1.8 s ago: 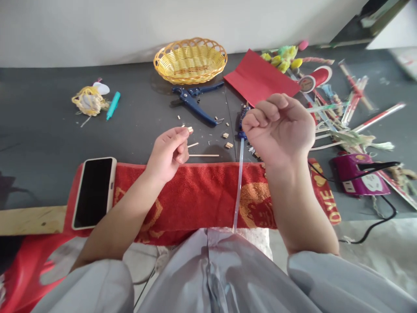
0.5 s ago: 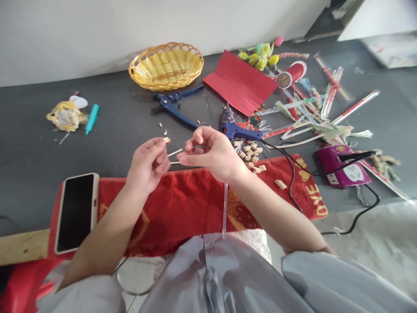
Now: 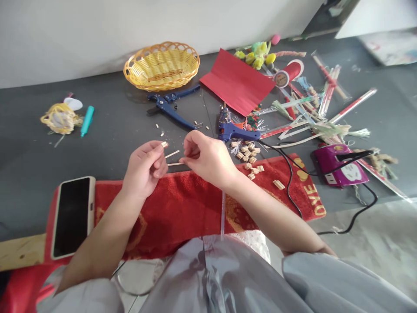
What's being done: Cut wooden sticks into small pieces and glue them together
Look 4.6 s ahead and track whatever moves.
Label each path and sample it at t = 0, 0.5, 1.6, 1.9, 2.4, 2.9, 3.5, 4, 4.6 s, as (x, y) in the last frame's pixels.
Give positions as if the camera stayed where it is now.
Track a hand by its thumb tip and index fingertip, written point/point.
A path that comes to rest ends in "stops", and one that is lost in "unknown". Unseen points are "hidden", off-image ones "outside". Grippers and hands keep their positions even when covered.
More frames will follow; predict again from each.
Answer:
small block of glued wooden stick pieces: (164, 144) (164, 144) (162, 145) (164, 146) (164, 146) (167, 149) (168, 152) stops
tiny cut wooden stick piece: (207, 127) (207, 127) (206, 122) (205, 121) (191, 125) (170, 149) hidden hidden hidden
left hand: (166, 147)/(166, 148) (165, 148)/(165, 149) (162, 148)/(162, 151) (164, 149)/(163, 150) (164, 149)/(163, 151) (166, 152)/(166, 155) (170, 156)/(167, 157) (170, 157)/(164, 162) (172, 157)/(166, 161)
right hand: (184, 161)/(186, 152) (218, 123)/(217, 122) (205, 125)/(209, 130) (206, 122)/(208, 122) (185, 120)/(191, 126) (171, 150)/(171, 151) (170, 154)/(172, 154) (170, 155)/(173, 158) (170, 154)/(174, 157)

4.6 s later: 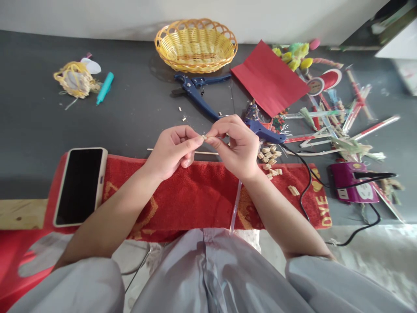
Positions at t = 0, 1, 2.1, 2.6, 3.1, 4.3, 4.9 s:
small block of glued wooden stick pieces: (204, 137) (203, 137) (201, 138) (203, 131) (193, 123) (153, 103) (198, 126)
left hand: (205, 141)/(195, 145) (205, 141)/(191, 148) (204, 142)/(189, 149) (209, 133)/(200, 143) (197, 121)/(194, 130) (157, 97)/(163, 108) (202, 125)/(198, 132)
right hand: (206, 137)/(208, 141) (205, 139)/(206, 141) (203, 138)/(206, 142) (206, 133)/(208, 137) (228, 121)/(226, 108) (233, 131)/(227, 106) (220, 135)/(230, 118)

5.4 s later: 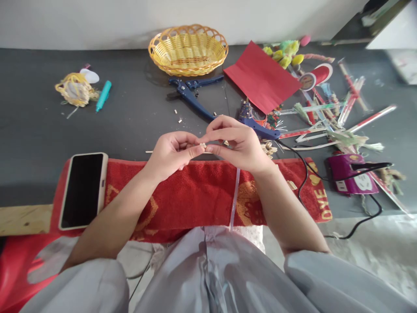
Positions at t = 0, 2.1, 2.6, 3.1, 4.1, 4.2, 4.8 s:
blue hot glue gun: (253, 124) (249, 123) (256, 108) (252, 109) (237, 110) (237, 110) (235, 114)
small block of glued wooden stick pieces: (203, 145) (196, 132) (196, 133) (190, 126) (181, 119) stops
left hand: (210, 149)/(202, 148) (198, 137)/(195, 139) (200, 137)/(195, 139) (194, 129)/(191, 132) (181, 116)/(186, 127) stops
right hand: (205, 150)/(199, 145) (260, 134)/(254, 124) (263, 123)/(262, 109) unknown

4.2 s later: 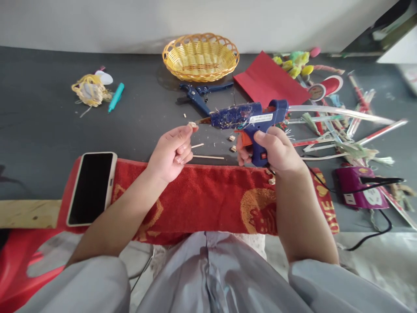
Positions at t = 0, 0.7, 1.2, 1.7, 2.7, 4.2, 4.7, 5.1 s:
blue hot glue gun: (253, 120) (252, 123) (249, 135) (248, 145) (240, 151) hidden hidden hidden
left hand: (195, 122)/(198, 132) (196, 122)/(198, 134) (193, 125)/(199, 134) (191, 125)/(196, 136) (188, 121)/(197, 134) (199, 130)/(196, 129) stops
right hand: (251, 132)/(241, 150) (250, 142)/(239, 153) (237, 155)/(230, 150) (232, 161)/(235, 154) (232, 163)/(228, 151) unknown

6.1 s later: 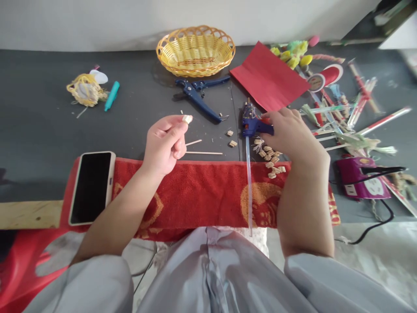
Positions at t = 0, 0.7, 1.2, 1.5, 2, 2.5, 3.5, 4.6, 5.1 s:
small block of glued wooden stick pieces: (188, 118) (154, 102) (156, 103) (158, 103) (169, 109) (202, 132) (210, 141) stops
tiny cut wooden stick piece: hidden (184, 123) (190, 132) (194, 139) (201, 151) (219, 131) (215, 142) hidden hidden
left hand: (190, 121)/(188, 122) (152, 100)/(160, 104) (151, 101)/(163, 105) (153, 101)/(166, 106) (168, 107)/(173, 110) (205, 135)/(201, 135) (212, 146)/(208, 145) (214, 140)/(208, 150) (215, 138)/(205, 148)
right hand: (266, 135)/(263, 119) (200, 131)/(196, 130) (188, 123)/(188, 124) (186, 126)/(187, 126) (205, 152)/(200, 154) (218, 134)/(217, 130) (214, 148)/(216, 144) (213, 147)/(214, 138) (212, 147)/(213, 143)

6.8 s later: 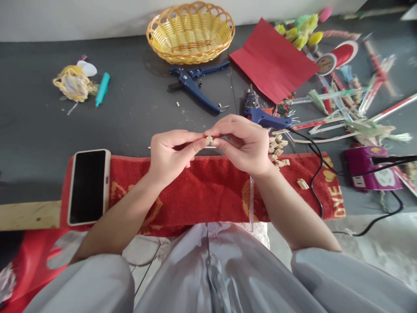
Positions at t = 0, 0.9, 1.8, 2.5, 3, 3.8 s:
blue hot glue gun: (258, 114) (258, 114) (258, 114) (258, 114) (258, 113) (298, 60)
small block of glued wooden stick pieces: (209, 139) (208, 136) (205, 132) (201, 128) (201, 128) (194, 121)
left hand: (209, 141)/(208, 142) (209, 137)/(206, 134) (208, 133)/(203, 137) (202, 131)/(198, 133) (201, 131)/(199, 134) (194, 126)/(195, 128)
right hand: (210, 142)/(205, 140) (209, 139)/(205, 135) (204, 139)/(202, 130) (271, 116)/(270, 104) (266, 125)/(259, 112) (267, 99)/(270, 87)

